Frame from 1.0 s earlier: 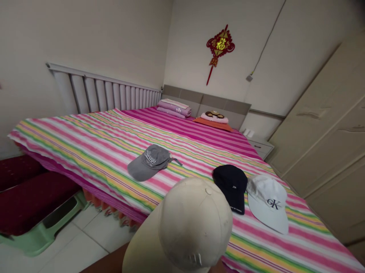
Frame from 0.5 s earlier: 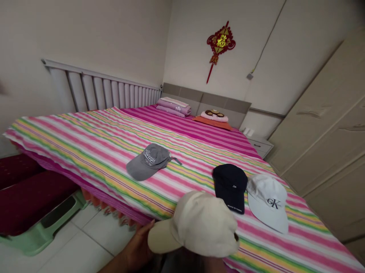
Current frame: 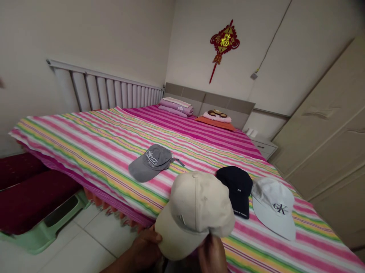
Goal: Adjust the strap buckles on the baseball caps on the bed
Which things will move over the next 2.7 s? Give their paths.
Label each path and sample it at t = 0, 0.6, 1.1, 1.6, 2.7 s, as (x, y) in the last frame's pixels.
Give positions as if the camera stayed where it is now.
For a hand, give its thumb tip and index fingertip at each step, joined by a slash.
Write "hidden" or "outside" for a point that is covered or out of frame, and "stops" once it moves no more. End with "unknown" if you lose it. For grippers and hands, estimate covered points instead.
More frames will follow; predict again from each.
beige baseball cap: (194, 212) (188, 211) (197, 183) (203, 172) (205, 173)
left hand: (161, 241)/(171, 221) (161, 205)/(170, 204) (182, 172)/(183, 168) (193, 175)/(193, 172) (194, 174)/(194, 170)
right hand: (212, 222)/(201, 214) (205, 226)/(199, 211) (213, 187)/(212, 183) (212, 182)/(210, 182) unknown

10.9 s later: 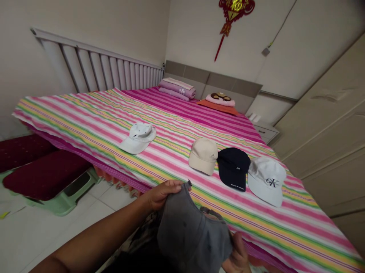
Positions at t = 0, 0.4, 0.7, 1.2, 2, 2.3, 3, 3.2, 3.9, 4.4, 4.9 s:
gray baseball cap with white lettering: (193, 235) (192, 238) (193, 243) (192, 241) (190, 243) (188, 244) (186, 243) stops
left hand: (180, 189)/(189, 188) (184, 191)/(186, 193) (188, 195)/(189, 197) (189, 192)/(189, 195) (194, 198)/(196, 198) (194, 199)/(196, 196) (193, 198)/(194, 195) (193, 198)/(194, 194) (192, 200)/(190, 195) (196, 195)/(189, 199) (192, 195)/(187, 200)
right hand: (236, 229)/(214, 222) (232, 214)/(217, 205) (239, 205)/(227, 199) (224, 211)/(220, 204) (208, 200)/(209, 208) (203, 199)/(205, 208) (198, 200)/(201, 207) (196, 199)/(200, 207) (200, 195)/(196, 201) (197, 199)/(197, 199) (194, 208)/(195, 204)

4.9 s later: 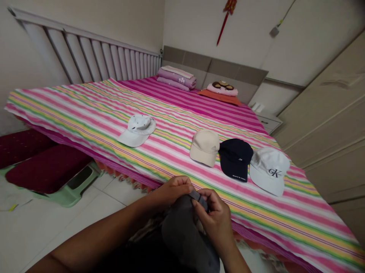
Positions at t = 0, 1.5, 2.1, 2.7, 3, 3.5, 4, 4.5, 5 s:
left hand: (194, 187)/(189, 192) (195, 197)/(197, 193) (198, 205)/(197, 198) (196, 198)/(190, 198) (195, 199)/(190, 197) (193, 198)/(188, 195) (192, 199)/(188, 196) (196, 201)/(192, 197) (192, 197)/(196, 198)
right hand: (196, 200)/(197, 196) (201, 198)/(203, 205) (201, 197)/(202, 204) (197, 205)/(198, 197) (194, 206)/(193, 198) (193, 206)/(195, 195) (213, 198)/(208, 209) (197, 205)/(198, 196) (201, 204)/(198, 200)

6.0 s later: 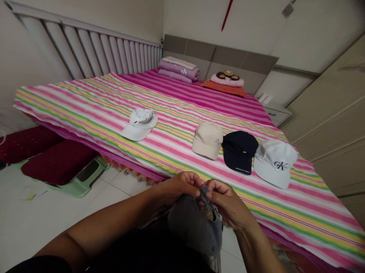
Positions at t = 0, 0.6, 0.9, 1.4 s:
left hand: (201, 196)/(200, 186) (200, 195)/(201, 188) (200, 195)/(203, 189) (201, 196)/(204, 193)

